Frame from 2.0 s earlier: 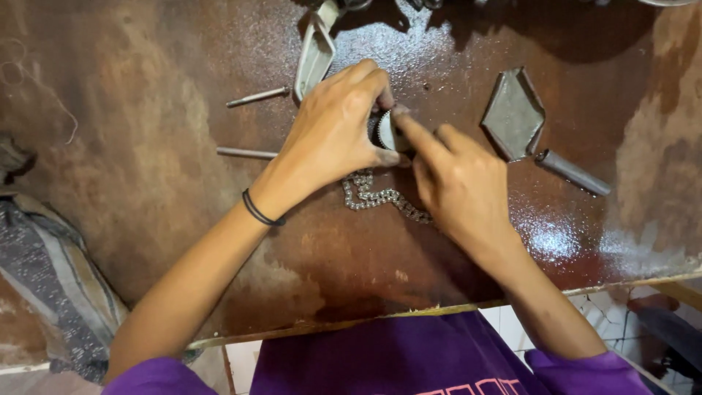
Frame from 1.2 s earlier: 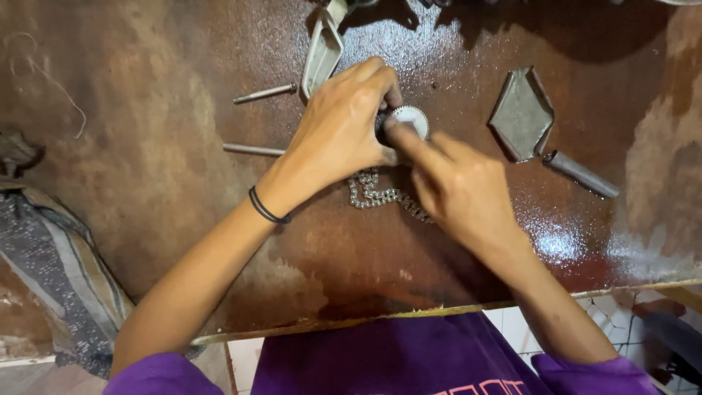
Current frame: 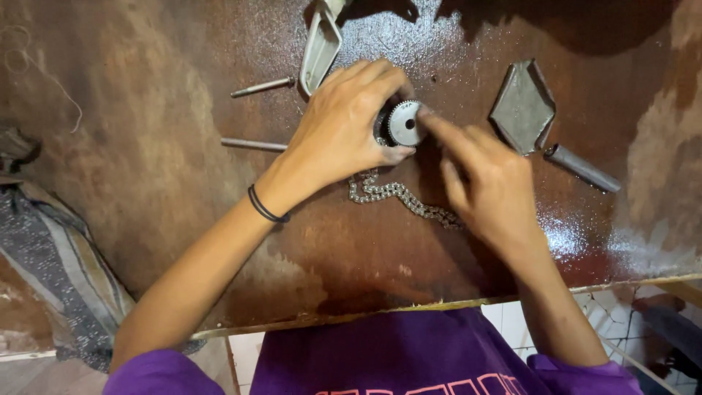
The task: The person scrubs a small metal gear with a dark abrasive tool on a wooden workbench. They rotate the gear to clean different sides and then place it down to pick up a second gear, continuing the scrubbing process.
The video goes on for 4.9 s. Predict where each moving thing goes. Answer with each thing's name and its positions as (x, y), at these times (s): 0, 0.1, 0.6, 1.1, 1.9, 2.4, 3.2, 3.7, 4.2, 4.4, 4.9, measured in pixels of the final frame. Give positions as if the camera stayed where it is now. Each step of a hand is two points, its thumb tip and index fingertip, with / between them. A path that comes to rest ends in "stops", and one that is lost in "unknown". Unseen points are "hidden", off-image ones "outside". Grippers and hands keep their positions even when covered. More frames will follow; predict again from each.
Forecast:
small silver gear: (406, 123) (408, 124) (408, 127) (408, 123) (409, 123) (410, 122) (406, 120) (406, 116) (408, 118) (407, 118) outside
dark folded abrasive tool: (431, 123) (412, 146) (404, 144) (402, 136) (405, 138) (407, 136) (414, 132) (421, 125) (461, 116) (471, 125) (517, 157)
left hand: (404, 151)/(398, 98) (399, 152)/(399, 97) (397, 151)/(411, 70) (397, 156)/(418, 43) (396, 151)/(411, 35) (401, 153)/(414, 34) (400, 155)/(412, 38) (394, 153)/(414, 43) (402, 153)/(426, 72) (407, 146)/(414, 90) outside
right hand: (445, 157)/(429, 115) (427, 186)/(398, 141) (421, 183)/(392, 141) (419, 171)/(388, 137) (407, 165)/(385, 138) (417, 164)/(392, 141) (425, 158)/(394, 131) (425, 150)/(393, 127) (455, 143)/(426, 120) (484, 149)/(454, 114) (509, 157)/(491, 116)

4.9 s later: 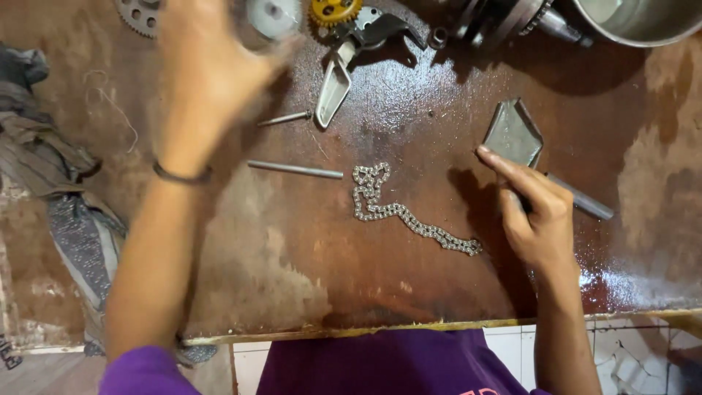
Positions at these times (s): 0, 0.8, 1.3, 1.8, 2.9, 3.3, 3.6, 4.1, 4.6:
small silver gear: (273, 14) (250, 25) (235, 32) stops
dark folded abrasive tool: (513, 189) (502, 185) (510, 191) (494, 175) (473, 166) (421, 168) (431, 173) (428, 182) (446, 165)
black cylindrical part with silver end: hidden hidden (363, 61) (433, 160) (427, 160) (420, 162) (423, 164) (421, 163) (425, 168)
left hand: (288, 43)/outside (282, 2)/(254, 7) (363, 96)/(363, 13) (431, 193)/(447, 117) (428, 194)/(425, 124) (417, 197)/(425, 137) (416, 198)/(427, 140) (418, 199)/(427, 145) (419, 201)/(425, 147)
right hand: (507, 189)/(488, 152) (481, 199)/(503, 149) (491, 199)/(509, 165) (485, 176)/(484, 147) (473, 190)/(489, 156) (431, 193)/(437, 154) (432, 209)/(424, 166) (431, 218)/(417, 169) (456, 197)/(450, 143)

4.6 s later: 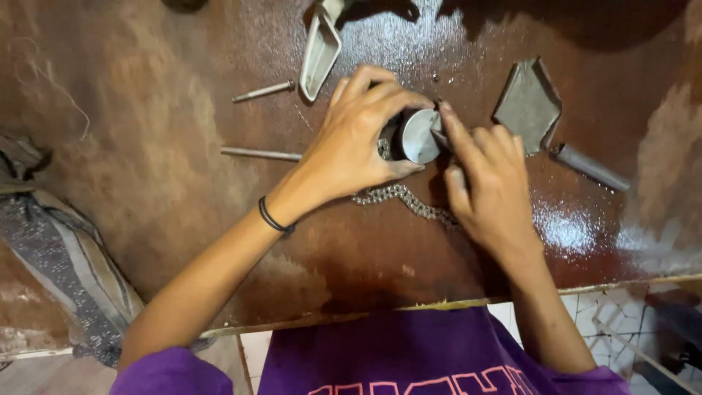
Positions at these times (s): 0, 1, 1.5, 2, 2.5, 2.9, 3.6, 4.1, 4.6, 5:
dark folded abrasive tool: (442, 132) (427, 149) (426, 152) (431, 167) (430, 152) (430, 163) (432, 147) (431, 134) (430, 133) (411, 165)
right hand: (453, 166)/(447, 107) (440, 184)/(418, 134) (446, 180)/(416, 147) (450, 198)/(421, 161) (445, 185)/(418, 141) (445, 196)/(415, 157) (444, 185)/(421, 138) (453, 165)/(425, 136) (453, 163)/(425, 127) (431, 198)/(397, 166)

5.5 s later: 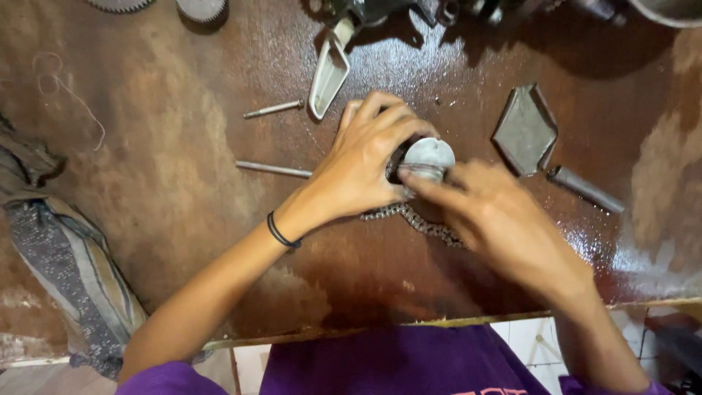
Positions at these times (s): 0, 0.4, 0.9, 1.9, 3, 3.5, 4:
dark folded abrasive tool: (423, 177) (436, 167) (436, 190) (432, 198) (421, 142) (393, 132) (398, 125)
black cylindrical part with silver end: (426, 160) (424, 164) (425, 167) (426, 170) (406, 122) (395, 105) (396, 105)
left hand: (411, 192)/(427, 134) (416, 194)/(429, 136) (415, 195)/(428, 141) (416, 202)/(428, 144) (410, 156)/(392, 102) (384, 129)/(374, 83) (388, 131)/(377, 82)
right hand: (453, 214)/(410, 182) (454, 203)/(424, 166) (461, 221)/(420, 185) (452, 228)/(419, 197) (446, 170)/(412, 141) (417, 169)/(385, 129) (421, 156)/(389, 119)

